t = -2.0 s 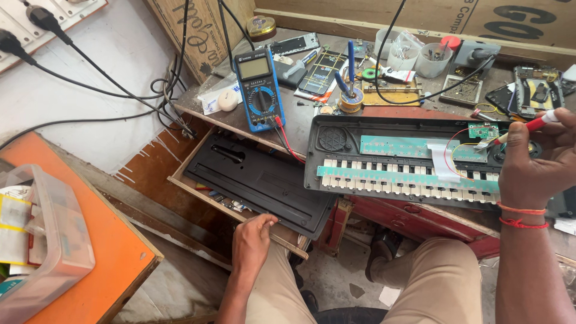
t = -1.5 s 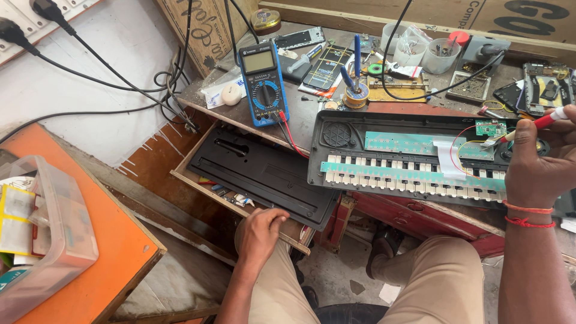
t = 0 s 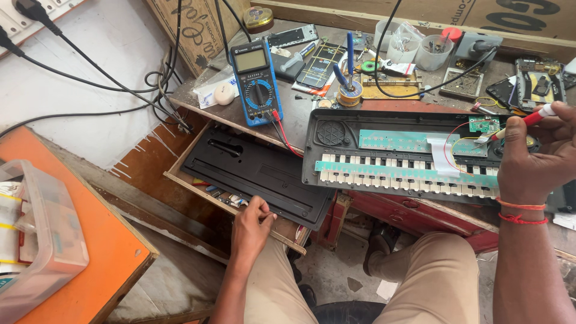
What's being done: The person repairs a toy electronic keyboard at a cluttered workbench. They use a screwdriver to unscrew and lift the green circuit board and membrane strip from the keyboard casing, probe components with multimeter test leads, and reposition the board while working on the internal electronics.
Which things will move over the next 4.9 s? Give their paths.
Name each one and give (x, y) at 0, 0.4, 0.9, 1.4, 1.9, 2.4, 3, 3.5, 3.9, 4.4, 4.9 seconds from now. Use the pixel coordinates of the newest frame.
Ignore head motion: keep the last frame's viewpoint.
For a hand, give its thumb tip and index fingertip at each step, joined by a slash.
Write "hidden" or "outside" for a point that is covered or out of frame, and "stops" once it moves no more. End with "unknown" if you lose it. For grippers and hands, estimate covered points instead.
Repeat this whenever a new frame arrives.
red and white screwdriver: (527, 121) (527, 121) (526, 122) (525, 121) (525, 122) (521, 114) (407, 126) (407, 124) (401, 126) stops
left hand: (274, 215)/(265, 211) (266, 212)/(264, 209) (271, 213)/(271, 210) (268, 213)/(270, 212) (272, 202)/(269, 200) (399, 197)/(385, 162) (408, 203)/(407, 172) (412, 203)/(408, 172) stops
right hand: (514, 134)/(545, 117) (513, 134)/(544, 117) (513, 133)/(545, 117) (512, 134)/(545, 117) (512, 131)/(549, 114) (514, 119)/(554, 111) (406, 120)/(429, 108) (407, 121)/(428, 108) (400, 122)/(417, 110) (393, 122)/(413, 114) (393, 122)/(410, 112)

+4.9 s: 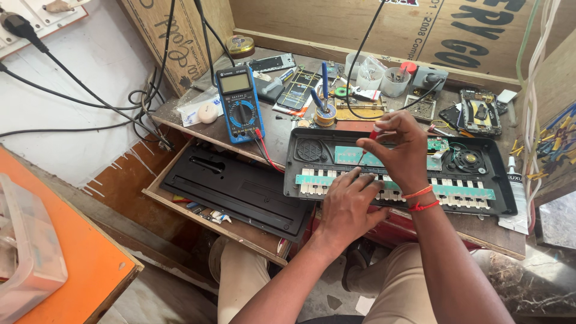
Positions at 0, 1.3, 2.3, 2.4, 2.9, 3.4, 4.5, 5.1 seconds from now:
red and white screwdriver: (370, 142) (368, 144) (366, 146) (366, 145) (367, 144) (370, 144) (382, 141) (371, 140)
left hand: (386, 211)/(380, 182) (385, 211)/(379, 183) (384, 211)/(377, 186) (384, 211)/(377, 185) (384, 210)/(377, 185) (384, 210)/(377, 184) (360, 162)/(359, 159) (330, 138)/(326, 142)
right hand: (364, 140)/(378, 132) (367, 139)/(375, 130) (364, 137)/(371, 129) (366, 137)/(370, 128) (368, 139)/(377, 131) (368, 140)/(380, 129) (384, 137)/(399, 125) (372, 139)/(389, 125)

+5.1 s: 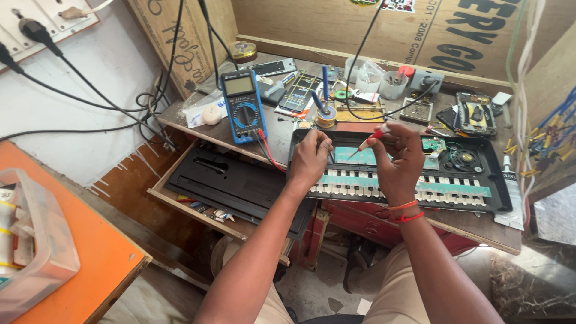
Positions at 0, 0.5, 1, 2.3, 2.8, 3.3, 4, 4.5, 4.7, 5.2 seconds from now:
red and white screwdriver: (370, 140) (353, 141) (353, 142) (342, 144) (340, 144) (343, 141) stops
left hand: (331, 139)/(327, 143) (332, 139)/(329, 144) (334, 140)/(330, 145) (333, 141)/(329, 145) (332, 141)/(328, 144) (332, 140)/(329, 144) (332, 141)/(328, 145) (332, 141)/(329, 145) (331, 142)/(328, 144) (334, 154)/(335, 148)
right hand: (371, 139)/(387, 126) (354, 139)/(366, 126) (352, 140)/(363, 127) (343, 139)/(349, 128) (341, 143)/(345, 131) (341, 143)/(350, 128) stops

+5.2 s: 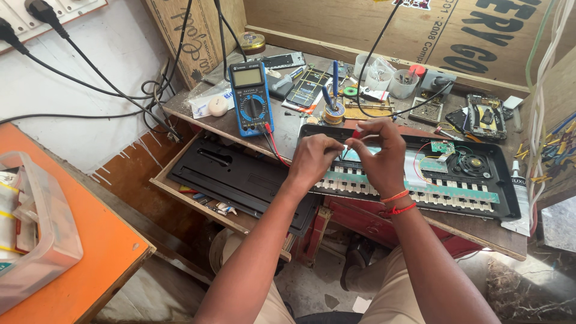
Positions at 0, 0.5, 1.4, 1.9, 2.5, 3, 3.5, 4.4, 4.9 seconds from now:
red and white screwdriver: (352, 141) (353, 140) (407, 148) (405, 150) (405, 151) (405, 152) (405, 152) (491, 165) (499, 181)
left hand: (340, 151)/(341, 146) (341, 157)/(341, 152) (343, 154)/(334, 156) (294, 166)/(293, 167) (265, 199)/(264, 198) (270, 206)/(272, 202) (270, 208)/(273, 200) (298, 178)/(296, 169) (355, 169)/(356, 146)
right hand: (351, 140)/(361, 128) (354, 138)/(363, 127) (411, 148)/(428, 143) stops

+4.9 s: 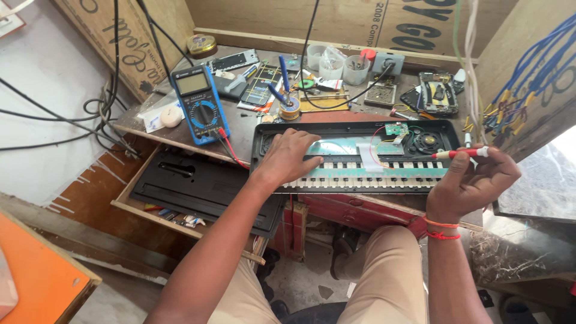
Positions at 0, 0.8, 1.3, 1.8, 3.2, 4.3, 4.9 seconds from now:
red and white screwdriver: (455, 154) (454, 157) (457, 156) (460, 157) (469, 158) (489, 220) (479, 226)
long green circuit board: (355, 147) (351, 144) (359, 151) (376, 165) (354, 207) stops
open black toy keyboard: (360, 157) (360, 157) (360, 157) (360, 157) (360, 157) (350, 159) (330, 170)
left hand: (320, 161)/(318, 137) (317, 137)/(321, 130) (334, 160)/(335, 148) (359, 193)/(364, 179) (347, 221)/(345, 207) (311, 197)/(313, 192) (290, 207)/(288, 204)
right hand: (465, 151)/(486, 155) (465, 152)/(486, 155) (466, 153)/(487, 158) (471, 155)/(491, 159) (484, 158)/(502, 160) (504, 215)/(507, 202) (457, 210)/(464, 201)

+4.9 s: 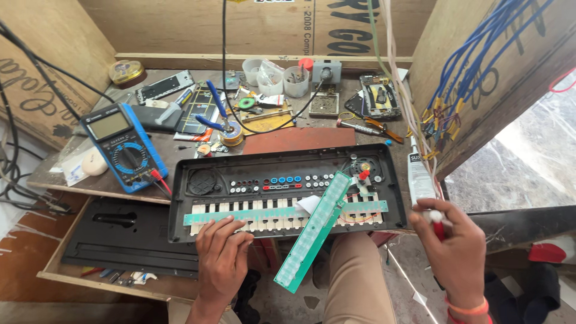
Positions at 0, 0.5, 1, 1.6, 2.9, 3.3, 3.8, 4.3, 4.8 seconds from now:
red and white screwdriver: (438, 228) hidden hidden (386, 133) (408, 149) (414, 157) (406, 158) (403, 153) (344, 165)
open black toy keyboard: (286, 193) (275, 210) (272, 215) (276, 211) (296, 204) (306, 200) stops
left hand: (251, 239)/(248, 237) (239, 256)/(236, 253) (239, 261)/(236, 259) (242, 257)/(241, 256) (263, 253)/(263, 254) (274, 253)/(275, 250) (190, 265)/(162, 259) (210, 249)/(228, 230) (215, 245)/(232, 228)
right hand: (415, 214)/(421, 203) (384, 148)/(392, 132) (381, 142)/(379, 136) (384, 136)/(385, 132) (393, 146)/(392, 142) (393, 154)/(393, 152) (389, 156)/(388, 153) (387, 155)/(379, 153) (336, 177)/(330, 170)

